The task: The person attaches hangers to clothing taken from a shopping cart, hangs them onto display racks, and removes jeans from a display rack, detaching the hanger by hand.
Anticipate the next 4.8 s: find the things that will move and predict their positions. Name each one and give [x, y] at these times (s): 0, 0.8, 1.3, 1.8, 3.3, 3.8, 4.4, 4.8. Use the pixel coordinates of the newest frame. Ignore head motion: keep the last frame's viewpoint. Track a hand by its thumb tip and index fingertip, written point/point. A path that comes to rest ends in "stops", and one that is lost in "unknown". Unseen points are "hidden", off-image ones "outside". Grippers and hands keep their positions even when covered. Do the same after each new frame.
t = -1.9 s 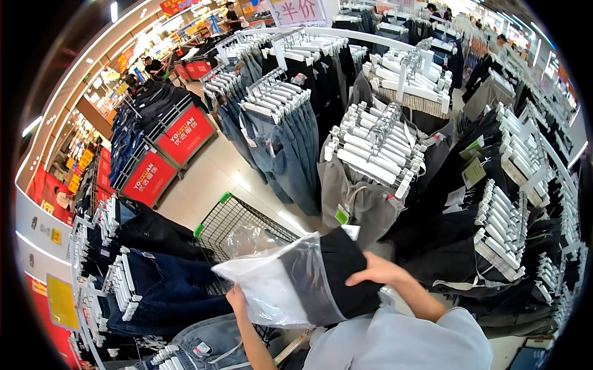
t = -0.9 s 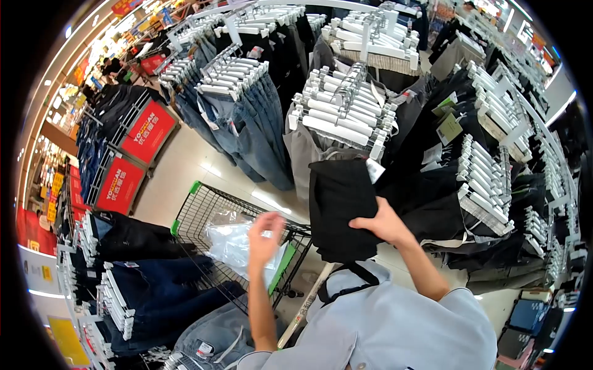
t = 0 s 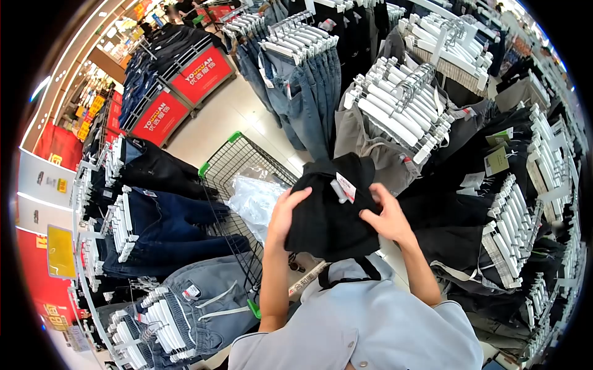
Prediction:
black pants: [332, 211] [422, 167] [462, 146] [446, 155] [363, 214] [344, 212] [353, 219] [362, 232]
white clip hanger: hidden hidden hidden hidden [377, 112] [367, 164] [381, 199] [375, 207]
left hand: [306, 190]/[312, 188] [308, 77]/[339, 52] [373, 43]/[351, 15] [341, 60]/[334, 44] [365, 225]/[365, 214] [334, 192]/[316, 176] [367, 198]/[366, 188] [370, 212]/[368, 201]
right hand: [365, 211]/[370, 191] [512, 170]/[521, 164] [547, 166]/[563, 161] [525, 157]/[536, 148] [389, 133]/[398, 128] [392, 188]/[392, 185] [398, 194]/[403, 179] [370, 200]/[364, 196]

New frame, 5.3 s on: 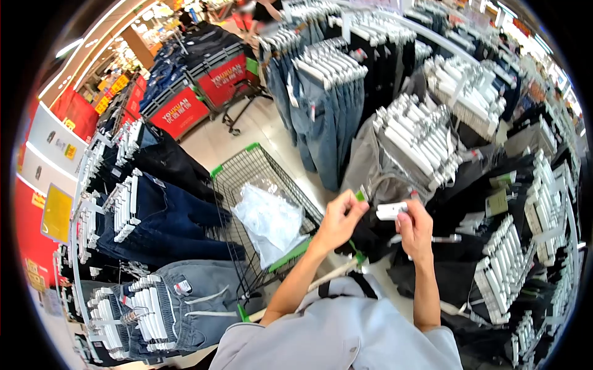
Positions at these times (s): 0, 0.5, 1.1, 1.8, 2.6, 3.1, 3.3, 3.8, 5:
black pants: [371, 236] [371, 236] [372, 242] [361, 239] [351, 243] [364, 240] [361, 240] [359, 237] [378, 254]
white clip hanger: [397, 215] [391, 215] [384, 215] [382, 195] [374, 203] [382, 208] [379, 211] [350, 195] [368, 222]
left hand: [367, 202]/[356, 211] [356, 194]/[356, 207] [368, 200]/[370, 201] [368, 204]/[365, 193] [329, 209]/[331, 198] [333, 212]/[336, 202] [325, 211]/[331, 202] [269, 204]/[284, 196] [291, 221]/[310, 210]
right hand: [397, 214]/[398, 209] [391, 212]/[392, 208] [374, 219]/[381, 208] [384, 236]/[384, 235] [377, 239]/[383, 237] [402, 228]/[413, 224] [406, 226]/[417, 205] [425, 229]/[419, 225] [424, 241]/[427, 230]

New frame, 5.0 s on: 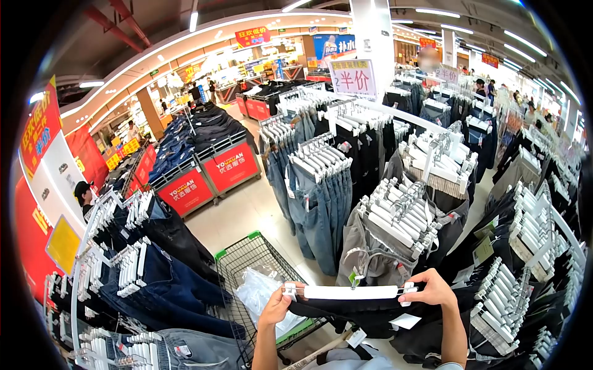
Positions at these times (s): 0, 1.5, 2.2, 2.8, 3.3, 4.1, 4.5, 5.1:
black pants: [361, 316] [371, 323] [371, 321] [371, 319] [374, 325] [382, 274] [374, 273] [369, 272]
white clip hanger: [350, 292] [349, 294] [360, 295] [351, 292] [357, 301] [392, 236] stops
left hand: [286, 294]/[302, 287] [359, 305]/[356, 284] [362, 300]/[365, 287] [359, 296]/[359, 283] [373, 306]/[376, 292] [371, 290]/[370, 283] [347, 309]/[346, 305] [270, 338]/[264, 335]
right hand: [401, 300]/[404, 292] [363, 306]/[370, 299] [380, 300]/[382, 290] [387, 299]/[390, 292] [387, 307]/[390, 298] [414, 254]/[422, 254] [405, 252]/[411, 254] [408, 262]/[418, 253]

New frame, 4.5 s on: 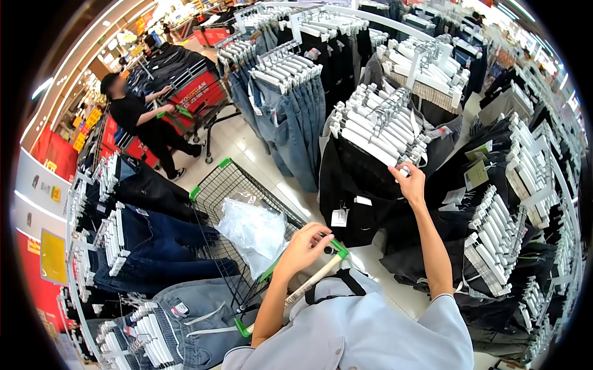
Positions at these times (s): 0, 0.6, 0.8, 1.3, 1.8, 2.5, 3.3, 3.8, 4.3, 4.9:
shopping cart with green trim: [252, 229] [252, 229] [252, 229] [243, 234] [239, 226] [228, 202] [218, 182] [223, 186] [222, 190] [213, 183]
light blue jeans: [278, 125] [278, 125] [278, 125] [278, 125] [278, 125] [278, 125] [278, 125] [278, 125] [278, 125] [270, 112]
left hand: [329, 238]/[328, 233] [254, 277]/[248, 275] [247, 300]/[231, 298] [256, 310]/[258, 317] [245, 297]/[246, 304] [222, 258]/[223, 267] [199, 229]/[200, 236] [196, 227]/[198, 239] [191, 228]/[195, 238] [276, 105]/[271, 110]
right hand: [392, 167]/[398, 169] [396, 179]/[408, 169] [338, 243]/[337, 235] [313, 269]/[322, 266] [300, 253]/[308, 252] [272, 209]/[280, 208] [242, 184]/[250, 185] [248, 126]/[251, 125] [269, 80]/[282, 83] [262, 87]/[279, 91]

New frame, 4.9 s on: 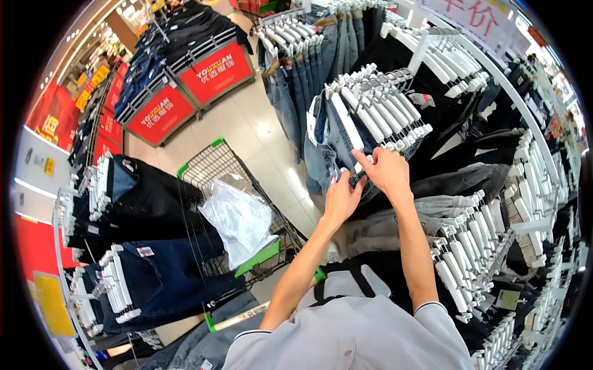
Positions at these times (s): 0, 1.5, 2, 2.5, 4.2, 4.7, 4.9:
light blue jeans: [329, 148] [338, 164] [330, 173] [316, 207] hidden [429, 300] [419, 297]
left hand: [364, 181]/[351, 181] [335, 202]/[327, 204] [332, 203]/[323, 209] [344, 203]/[337, 199] unknown
right hand: [356, 154]/[377, 165] [318, 112]/[334, 107] [307, 109]/[317, 95] [325, 199]/[324, 188] unknown

